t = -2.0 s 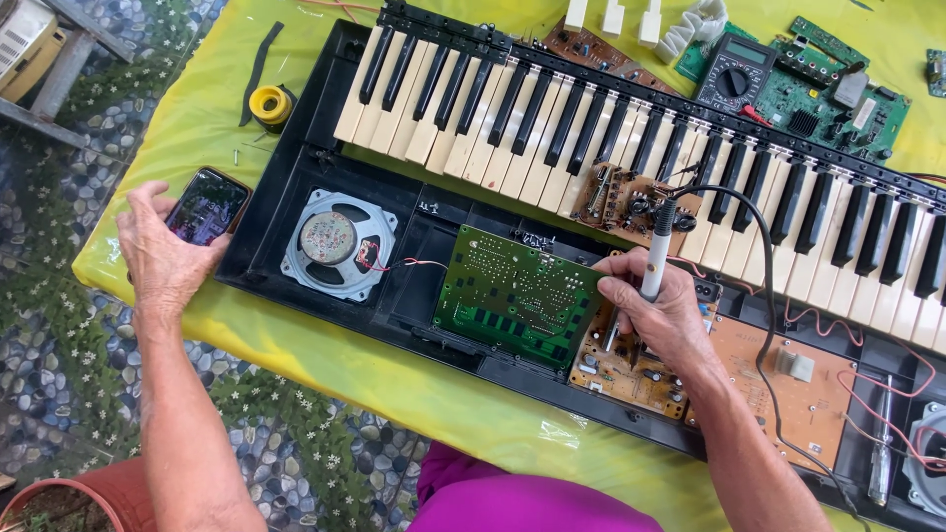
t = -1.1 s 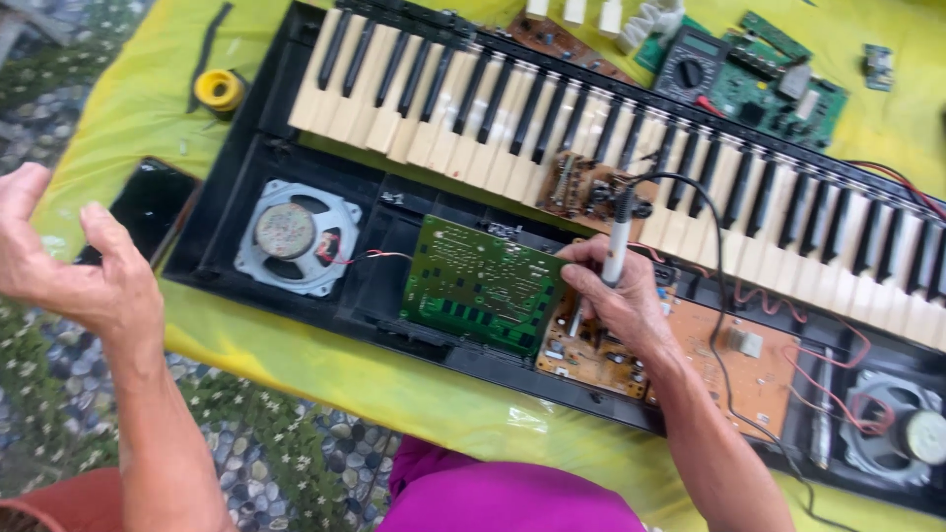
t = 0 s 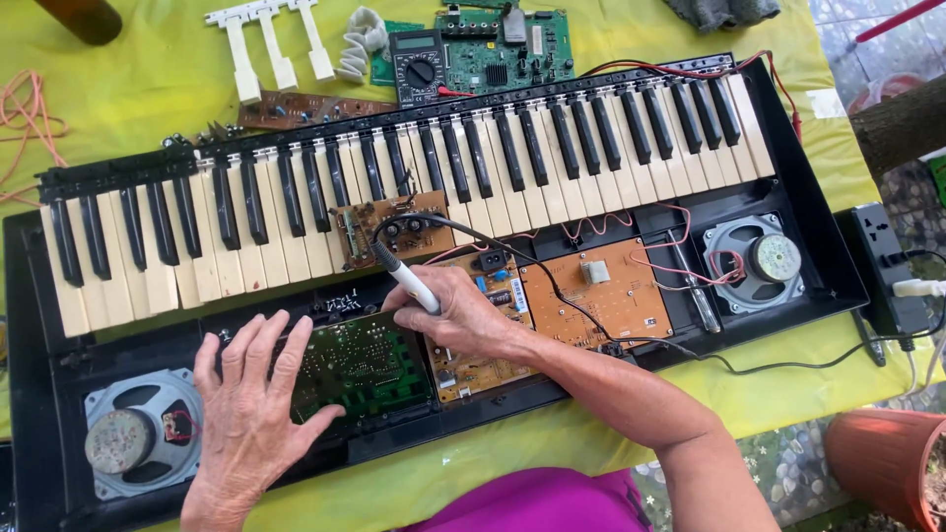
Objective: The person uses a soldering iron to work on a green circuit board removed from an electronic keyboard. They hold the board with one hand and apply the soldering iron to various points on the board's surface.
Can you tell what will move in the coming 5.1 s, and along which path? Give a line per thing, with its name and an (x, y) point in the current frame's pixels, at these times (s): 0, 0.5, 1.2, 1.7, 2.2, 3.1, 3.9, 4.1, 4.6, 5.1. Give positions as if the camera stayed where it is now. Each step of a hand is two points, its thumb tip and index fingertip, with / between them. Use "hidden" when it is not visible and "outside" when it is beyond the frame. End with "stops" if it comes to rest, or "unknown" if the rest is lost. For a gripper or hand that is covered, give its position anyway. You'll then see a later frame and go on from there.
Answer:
green circuit board: (355, 369) (333, 380) (347, 379) (348, 374) (352, 373) (362, 381) stops
soldering iron: (418, 291) (420, 286) (455, 277) (541, 259) (562, 325) (520, 388) (519, 395) (515, 394) (513, 403) (506, 415)
left hand: (339, 413)/(303, 322) (280, 387)/(220, 343) (258, 387)/(253, 373) (260, 381)/(256, 376) (268, 375)/(265, 369) (283, 378)/(284, 367) (274, 385)/(276, 371) (276, 387)/(278, 370) (277, 393)/(281, 368) (279, 388)/(288, 370)
right hand: (397, 316)/(390, 313) (394, 316)/(388, 316) (412, 297)/(407, 300) (503, 251)/(483, 280) (527, 329)/(498, 319) (458, 385)/(459, 360) (458, 386)/(460, 367) (457, 387)/(458, 368) (453, 395)/(454, 377) (454, 406)/(452, 388)

